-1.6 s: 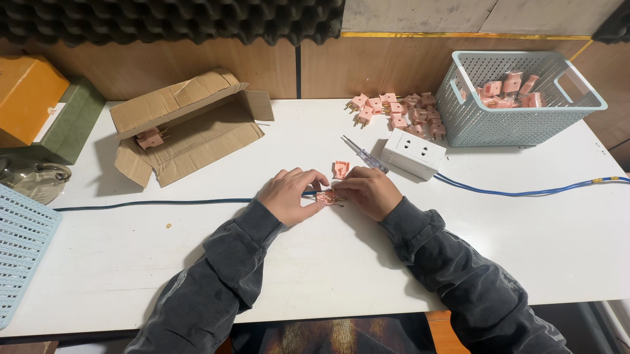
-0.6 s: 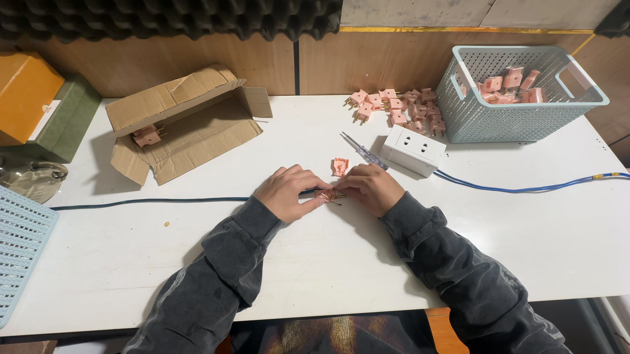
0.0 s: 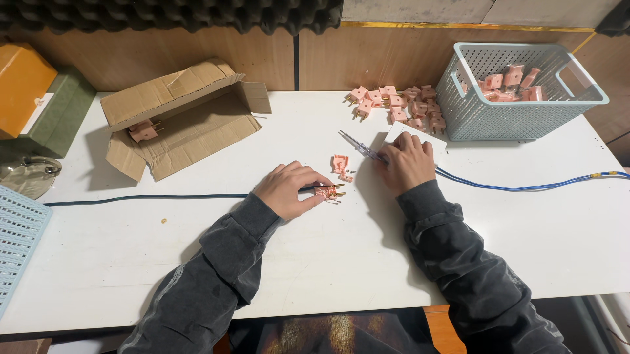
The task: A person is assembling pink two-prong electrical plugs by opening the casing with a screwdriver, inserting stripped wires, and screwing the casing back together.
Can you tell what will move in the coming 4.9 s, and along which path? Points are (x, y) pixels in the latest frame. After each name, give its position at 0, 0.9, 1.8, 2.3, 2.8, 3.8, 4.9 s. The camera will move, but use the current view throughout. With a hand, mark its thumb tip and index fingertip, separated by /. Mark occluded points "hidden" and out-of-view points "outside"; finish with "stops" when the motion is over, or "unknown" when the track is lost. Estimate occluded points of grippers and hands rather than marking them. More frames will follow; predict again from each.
clear-handled tester screwdriver: (364, 149) (353, 164) (345, 167) (346, 167) (344, 168) (331, 171) (335, 170)
right hand: (380, 163)/(384, 157) (362, 157)/(360, 147) (347, 163)/(350, 143) (351, 163)/(354, 148) (342, 166)/(346, 144) (331, 164)/(320, 154) (334, 163)/(331, 149)

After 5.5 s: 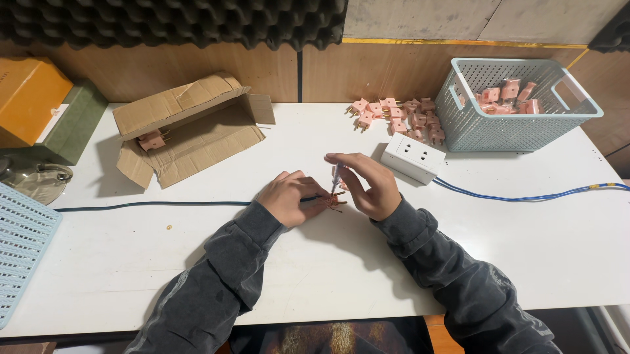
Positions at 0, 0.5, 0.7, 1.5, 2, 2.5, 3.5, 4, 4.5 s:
clear-handled tester screwdriver: (337, 177) (338, 179) (337, 177) (338, 178) (336, 179) (340, 178) (338, 176) (342, 176) (375, 156)
right hand: (342, 170)/(329, 159) (332, 173)/(330, 159) (338, 169)/(329, 154) (333, 171)/(332, 157) (337, 172)/(325, 161) (335, 171)/(332, 155) (331, 171)/(337, 155) (332, 171)/(343, 158) (367, 158)/(379, 149)

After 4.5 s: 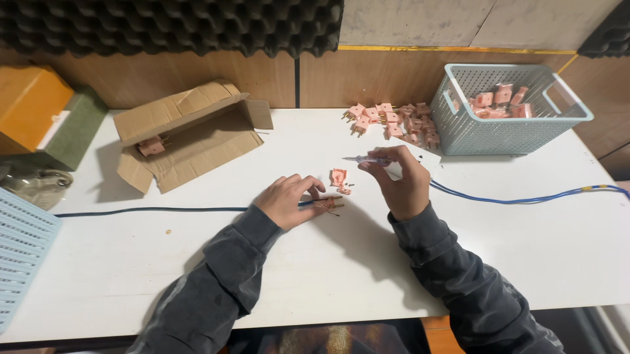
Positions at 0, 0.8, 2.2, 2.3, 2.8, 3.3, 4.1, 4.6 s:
clear-handled tester screwdriver: (370, 160) (367, 177) stops
left hand: (325, 210)/(320, 193) (328, 207)/(323, 204) (327, 208)/(330, 197) (329, 205)/(329, 198) (330, 199)/(329, 202) (330, 200)/(331, 201) (331, 197)/(331, 198) (331, 199)/(329, 196)
right hand: (362, 163)/(374, 154) (344, 201)/(342, 196) (342, 205)/(342, 201) (344, 203)/(342, 199) (346, 201)/(343, 196) (341, 200)/(339, 197) (342, 198)/(338, 194) (344, 198)/(342, 193)

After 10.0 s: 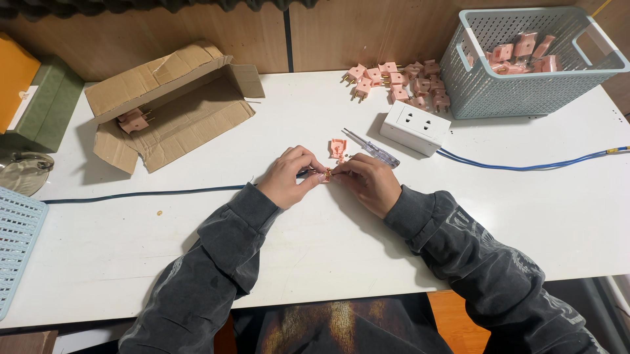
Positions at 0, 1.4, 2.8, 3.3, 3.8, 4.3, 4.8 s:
clear-handled tester screwdriver: (372, 148) (372, 148) (372, 148) (372, 148) (370, 148) (369, 127) (344, 155)
right hand: (337, 176)/(334, 173) (334, 179)/(333, 176) (337, 178)/(335, 176) (337, 181)/(333, 178) (380, 160)/(386, 152) (366, 120)/(367, 108) (349, 149)/(339, 133)

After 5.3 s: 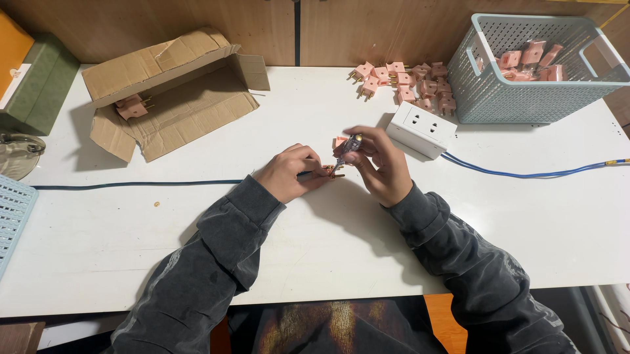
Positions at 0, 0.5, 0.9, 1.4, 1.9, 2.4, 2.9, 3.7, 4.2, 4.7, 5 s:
clear-handled tester screwdriver: (345, 153) (338, 158) (337, 157) (338, 157) (339, 156) (341, 154) (338, 156) (346, 151) (341, 152) (384, 123) (372, 137)
left hand: (329, 178)/(324, 177) (329, 179)/(328, 166) (329, 180)/(325, 166) (329, 179)/(327, 166) (329, 180)/(330, 162) (327, 181)/(328, 160) (329, 179)/(328, 158) (329, 180)/(328, 162) (326, 181)/(327, 154) stops
right hand: (347, 154)/(346, 130) (336, 155)/(333, 135) (343, 150)/(331, 133) (335, 155)/(333, 136) (349, 146)/(332, 133) (333, 152)/(340, 131) (347, 145)/(333, 129) (338, 146)/(342, 117) (337, 147)/(339, 127) (376, 122)/(395, 115) (378, 149)/(380, 134)

